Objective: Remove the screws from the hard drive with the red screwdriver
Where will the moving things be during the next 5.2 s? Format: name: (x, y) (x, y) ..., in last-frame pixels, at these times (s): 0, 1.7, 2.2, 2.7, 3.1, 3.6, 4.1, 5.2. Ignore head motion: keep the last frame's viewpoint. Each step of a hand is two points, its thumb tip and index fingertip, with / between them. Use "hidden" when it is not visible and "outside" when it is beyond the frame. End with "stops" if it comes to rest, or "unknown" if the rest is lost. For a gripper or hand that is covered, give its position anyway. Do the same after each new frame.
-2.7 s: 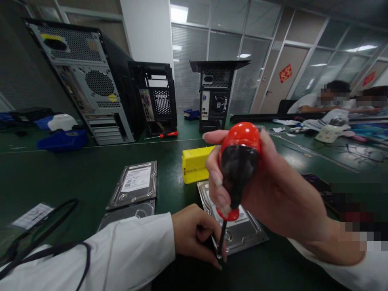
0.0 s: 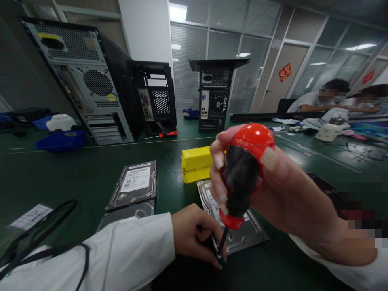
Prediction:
red and black screwdriver: (242, 179) (246, 178) (248, 175) (245, 179) (313, 120) (284, 128) (281, 130) (225, 145)
left hand: (223, 285)/(222, 255) (224, 284)/(223, 256) (224, 283)/(223, 256) (223, 284)/(222, 257) (223, 288)/(226, 257) (222, 287)/(225, 257) (219, 225)/(211, 224) (183, 167)/(179, 168)
right hand: (266, 152)/(222, 140) (260, 144)/(224, 136) (243, 192)/(230, 150) (245, 200)/(215, 157) (348, 64)/(305, 69) (286, 96)/(280, 104) (284, 99)/(265, 106) (224, 146)/(225, 137)

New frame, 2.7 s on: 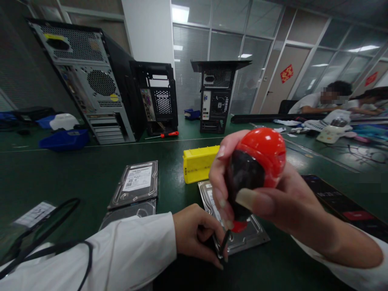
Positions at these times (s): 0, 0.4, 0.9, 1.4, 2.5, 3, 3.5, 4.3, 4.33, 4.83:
red and black screwdriver: (249, 179) (315, 123) (286, 130) (283, 132) (227, 145) (217, 154) (217, 154) (235, 140) (237, 140) (278, 160)
left hand: (225, 284)/(223, 257) (224, 288)/(227, 257) (223, 287)/(226, 258) (220, 225)/(212, 224) (185, 168)/(180, 168) (186, 168)/(180, 169) (186, 168)/(180, 169) (183, 164)/(177, 154) (183, 162)/(178, 154) (205, 186)/(206, 185)
right hand: (249, 200)/(219, 157) (351, 68)/(308, 72) (288, 98)/(282, 106) (286, 101)/(267, 107) (226, 146)/(227, 137) (216, 163)/(214, 148) (216, 162)/(215, 147) (244, 129)/(236, 132) (246, 128)/(238, 132) (297, 148)/(278, 152)

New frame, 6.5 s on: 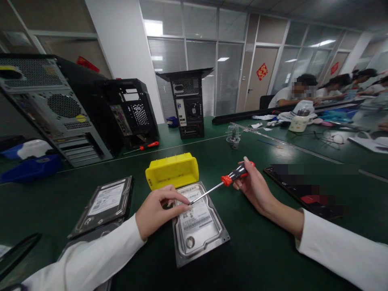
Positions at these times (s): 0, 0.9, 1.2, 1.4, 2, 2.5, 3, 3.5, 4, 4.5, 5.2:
red and black screwdriver: hidden (237, 174) (237, 174) (238, 173) (237, 174) (245, 169) (246, 169) (252, 164) (250, 166) (248, 176) (244, 181)
left hand: (190, 207)/(189, 205) (183, 199)/(186, 196) (183, 200)/(185, 197) (184, 202)/(186, 195) (193, 210)/(191, 203) (189, 202)/(193, 199) (164, 177)/(171, 182) (185, 202)/(193, 200) (191, 183)/(190, 184) (204, 179)/(202, 181) (205, 179)/(203, 182)

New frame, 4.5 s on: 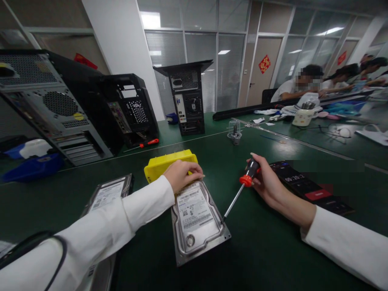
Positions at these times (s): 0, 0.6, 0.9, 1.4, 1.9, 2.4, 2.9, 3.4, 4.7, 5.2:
red and black screwdriver: (250, 173) (246, 177) (247, 187) (231, 212) (229, 227) (231, 229) (230, 226) (229, 211) stops
silver hard drive with white label: (197, 218) (197, 218) (197, 218) (196, 218) (197, 224) (196, 228) (195, 233) (195, 227) stops
left hand: (204, 177)/(202, 178) (205, 177)/(203, 179) (205, 175)/(201, 177) (200, 176)/(196, 179) (199, 179)/(196, 182) (200, 181)/(197, 183) (204, 183)/(201, 184) (204, 182)/(203, 185) (205, 185)/(205, 186) (204, 175)/(202, 177)
right hand: (252, 157)/(244, 159) (249, 160)/(240, 163) (241, 166)/(231, 170) (224, 180)/(214, 188) (220, 190)/(213, 202) (221, 190)/(219, 206) (221, 189)/(220, 204) (222, 181)/(221, 190) stops

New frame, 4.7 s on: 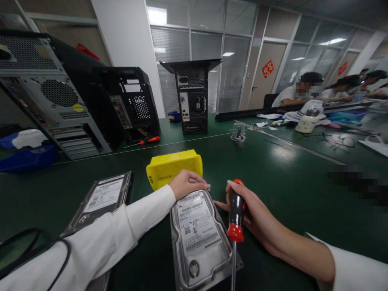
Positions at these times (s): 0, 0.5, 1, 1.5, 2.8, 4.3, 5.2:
red and black screwdriver: (236, 216) (236, 216) (236, 214) (235, 215) (235, 215) (205, 123) (204, 131)
left hand: (210, 187)/(209, 189) (210, 178)/(207, 179) (208, 177)/(209, 179) (210, 185)/(207, 186) (210, 188)/(208, 188) (205, 183)/(211, 185) (204, 183)/(210, 187)
right hand: (230, 183)/(228, 196) (231, 183)/(229, 195) (232, 183)/(229, 194) (231, 183)/(229, 195) (231, 183)/(228, 194) (204, 112)/(198, 111) (202, 124)/(196, 123)

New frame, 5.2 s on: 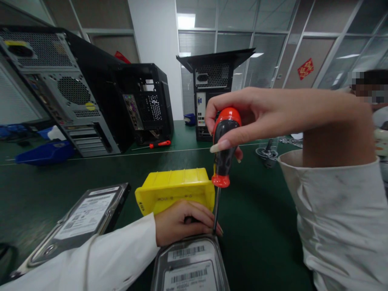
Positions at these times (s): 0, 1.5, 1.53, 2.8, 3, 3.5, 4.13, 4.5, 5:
left hand: (214, 231)/(224, 239) (213, 233)/(221, 237) (213, 233)/(221, 237) (212, 232)/(219, 236) (213, 233)/(220, 236) (213, 233)/(221, 237) (212, 232)/(218, 235) (218, 238)/(218, 234) (212, 235)/(216, 228)
right hand: (222, 144)/(210, 138) (226, 151)/(215, 134) (226, 150)/(216, 134) (225, 154)/(213, 136) (227, 154)/(213, 136) (226, 154)/(212, 134) (227, 154)/(214, 134) (227, 154)/(214, 135) (229, 152)/(218, 135)

